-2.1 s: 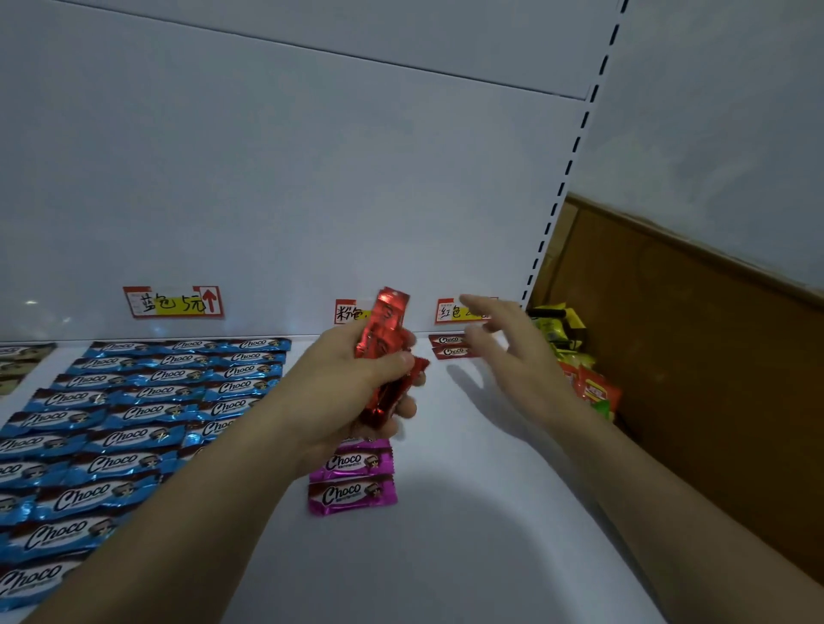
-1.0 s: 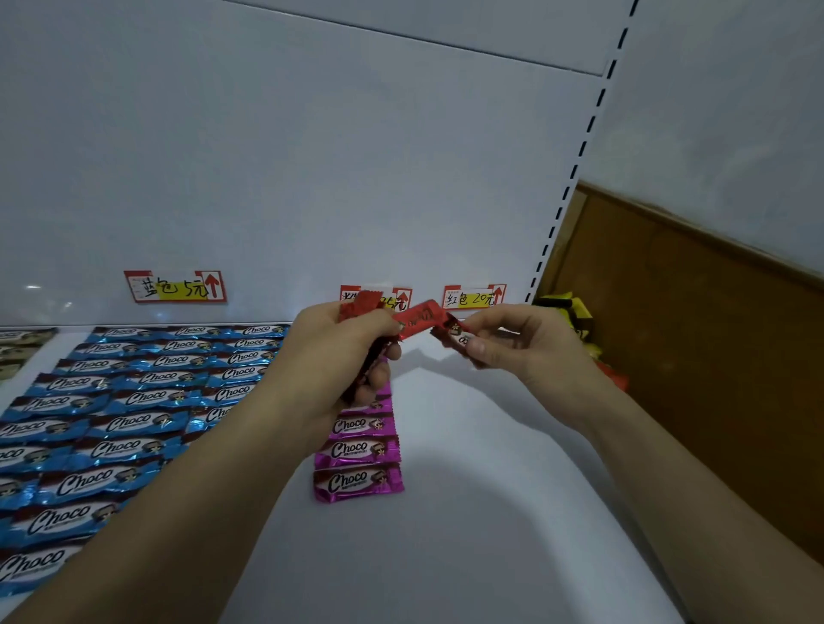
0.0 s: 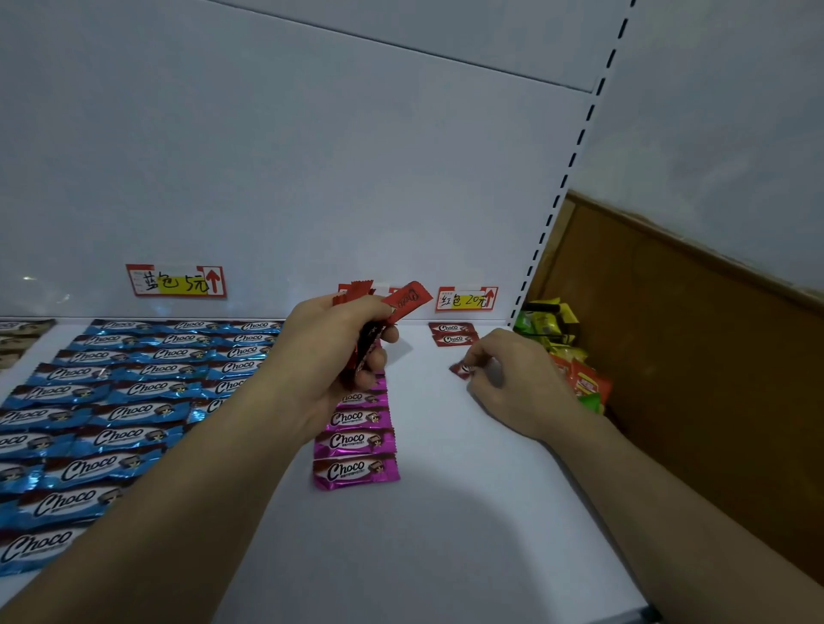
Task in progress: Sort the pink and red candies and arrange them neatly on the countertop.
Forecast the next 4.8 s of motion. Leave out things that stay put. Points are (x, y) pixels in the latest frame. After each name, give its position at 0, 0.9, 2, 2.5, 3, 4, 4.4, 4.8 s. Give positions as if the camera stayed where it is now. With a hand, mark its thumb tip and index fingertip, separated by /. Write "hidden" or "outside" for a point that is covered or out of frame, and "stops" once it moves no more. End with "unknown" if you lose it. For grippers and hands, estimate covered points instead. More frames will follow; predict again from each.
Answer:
bunch of red candies: (371, 322) (367, 315) (391, 334) (392, 338) (389, 338) (362, 331) (378, 341) (376, 350)
red Choco candy: hidden (429, 309) (499, 347) (481, 374) (465, 367) stops
red Choco candy: hidden hidden hidden hidden hidden (452, 336) (473, 390) (475, 395)
left hand: (388, 308)/(393, 309) (403, 321)/(400, 311) (413, 340)/(406, 312) (415, 342)/(406, 312) (411, 337)/(402, 312) (392, 321)/(383, 314) (404, 324)/(401, 318) (397, 329)/(399, 320)
right hand: (473, 372)/(467, 363) (472, 319)/(461, 302) (498, 363)/(507, 350) (511, 378)/(481, 360) (491, 388)/(463, 361) (458, 347)/(457, 324) (486, 392)/(485, 383) (507, 404)/(471, 389)

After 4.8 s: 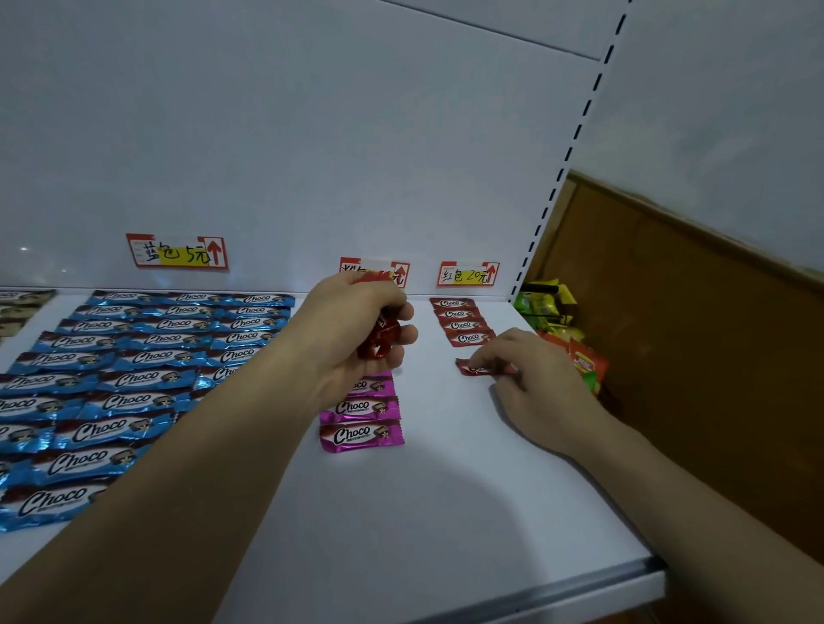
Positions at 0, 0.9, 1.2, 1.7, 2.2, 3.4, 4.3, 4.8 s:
bunch of red candies: (381, 319) (408, 330) (419, 340) (396, 308) (397, 307) (412, 332) (415, 313) (421, 312)
red Choco candy: hidden (435, 310) (445, 320) (499, 343) (510, 379) (491, 368) stops
red Choco candy: hidden hidden hidden hidden hidden (461, 328) (512, 399) (514, 421)
left hand: (402, 298)/(404, 289) (447, 338)/(445, 326) (450, 344)/(458, 344) (412, 319)/(415, 294) (411, 320)/(415, 292) (452, 337)/(454, 348) (428, 315)/(432, 339) (436, 307)/(440, 332)
right hand: (508, 376)/(473, 361) (482, 303)/(469, 288) (459, 337)/(452, 314) (510, 349)/(507, 350) (513, 351)/(505, 360) (500, 327)/(492, 294) (531, 401)/(510, 377) (534, 423)/(515, 418)

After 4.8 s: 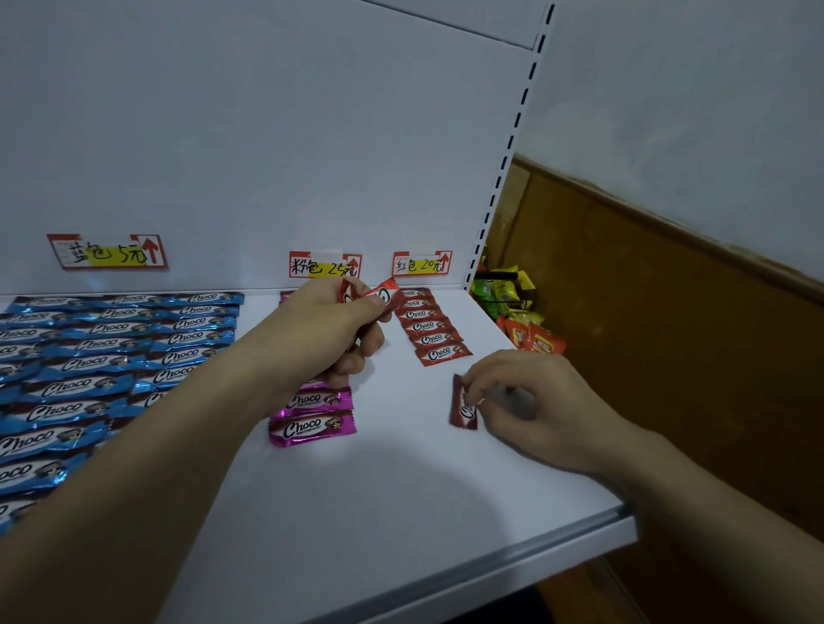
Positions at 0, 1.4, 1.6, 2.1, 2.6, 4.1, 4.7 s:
red Choco candy: (465, 403) hidden (453, 369) stops
red Choco candy: hidden (431, 351) (510, 353) (480, 389) (458, 388) stops
red Choco candy: hidden hidden hidden hidden hidden (505, 418) (474, 413)
left hand: (382, 296)/(387, 321) (407, 315)/(397, 348) (383, 309)/(397, 325) (372, 323)/(396, 320) (366, 328)/(387, 319) (391, 330)/(413, 318) (382, 324)/(407, 319)
right hand: (484, 403)/(466, 400) (447, 365)/(432, 335) (505, 365)/(506, 359) (468, 383)/(494, 354) (469, 413)/(457, 383) (496, 402)/(509, 426) (503, 447)/(471, 407)

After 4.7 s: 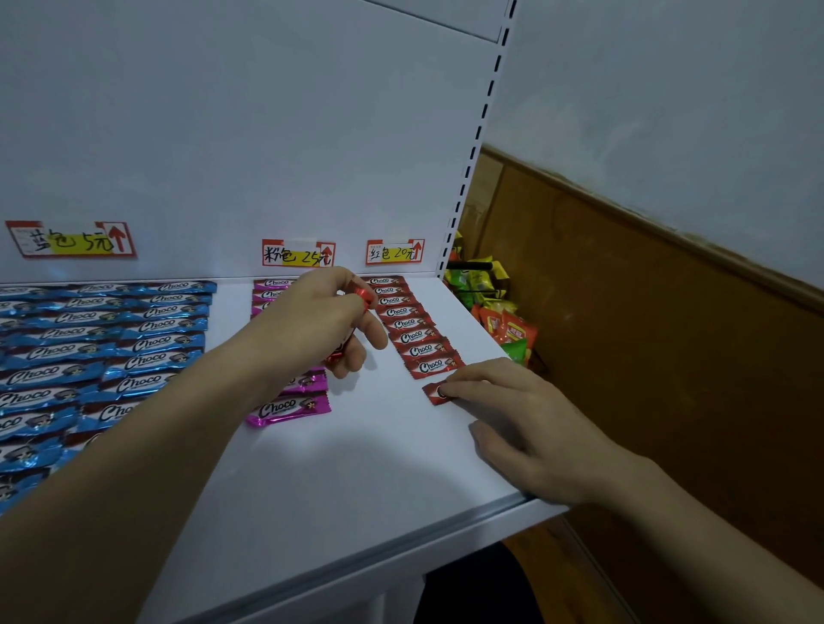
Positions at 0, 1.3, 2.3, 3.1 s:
red Choco candy: (360, 302) (468, 370) (451, 409) (451, 403)
left hand: (354, 307)/(378, 302) (395, 353)/(398, 344) (415, 405)/(413, 367) (415, 406)/(412, 367)
right hand: (470, 420)/(441, 385) (479, 357)/(472, 318) (482, 435)/(453, 402) (479, 432)/(452, 395)

